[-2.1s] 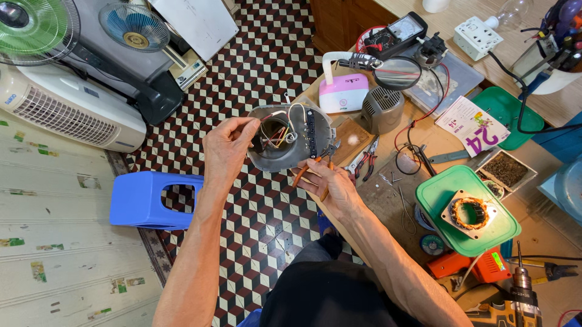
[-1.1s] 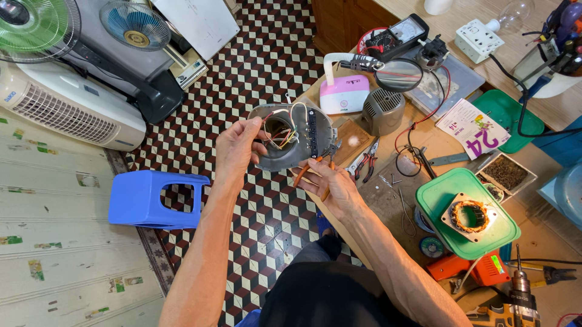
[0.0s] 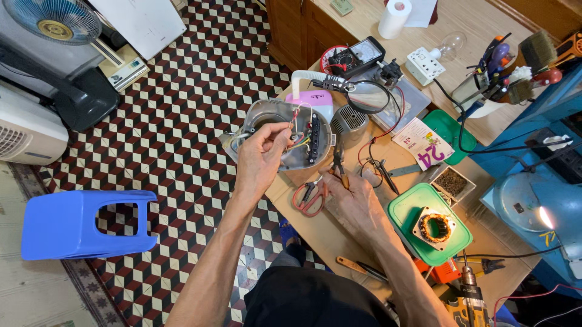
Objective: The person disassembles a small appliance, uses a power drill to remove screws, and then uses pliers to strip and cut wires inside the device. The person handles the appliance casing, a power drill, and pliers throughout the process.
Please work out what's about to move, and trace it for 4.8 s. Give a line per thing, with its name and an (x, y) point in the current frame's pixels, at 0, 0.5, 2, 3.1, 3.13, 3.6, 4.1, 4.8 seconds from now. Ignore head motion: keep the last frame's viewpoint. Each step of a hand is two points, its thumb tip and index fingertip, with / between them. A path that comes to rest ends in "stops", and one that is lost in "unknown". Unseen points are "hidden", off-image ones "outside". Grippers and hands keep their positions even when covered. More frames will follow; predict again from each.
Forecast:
orange-handled pliers: (339, 166) (323, 153) (326, 154) (335, 170) (334, 169) stops
left hand: (287, 132)/(292, 125) (298, 145)/(296, 132) (301, 148)/(300, 137) (300, 148)/(296, 134) (299, 149)/(296, 135) (285, 185)/(284, 175) (293, 177)/(280, 157) (268, 164)/(279, 162)
right hand: (333, 172)/(320, 172) (323, 161)/(325, 147) (316, 158)/(330, 156) (332, 162)/(327, 173) (330, 162)/(325, 172) stops

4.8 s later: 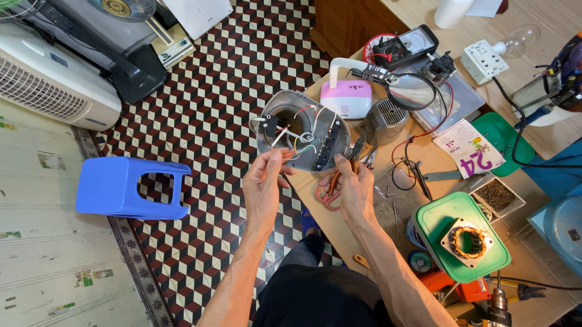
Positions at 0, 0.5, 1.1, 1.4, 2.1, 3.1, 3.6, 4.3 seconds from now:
grey appliance casing with wires and switch block: (303, 131) (301, 137) (300, 144) (300, 143) (304, 146) (321, 149) (322, 146) (323, 151)
orange-handled pliers: (347, 161) (349, 164) (350, 164) (350, 166) (356, 170) (359, 164) (359, 167) (356, 170)
left hand: (276, 155)/(289, 154) (277, 154)/(287, 160) (286, 166)/(292, 173) (278, 164)/(286, 161) (295, 162)/(301, 159) (323, 160)/(330, 160) (322, 155)/(328, 162) (329, 161)/(335, 170)
right hand: (340, 156)/(334, 165) (341, 157)/(335, 166) (341, 160)/(339, 167) (340, 161)/(338, 167) (347, 163)/(343, 168) (334, 167)/(331, 171) (336, 169)/(333, 171) (338, 171)/(332, 171)

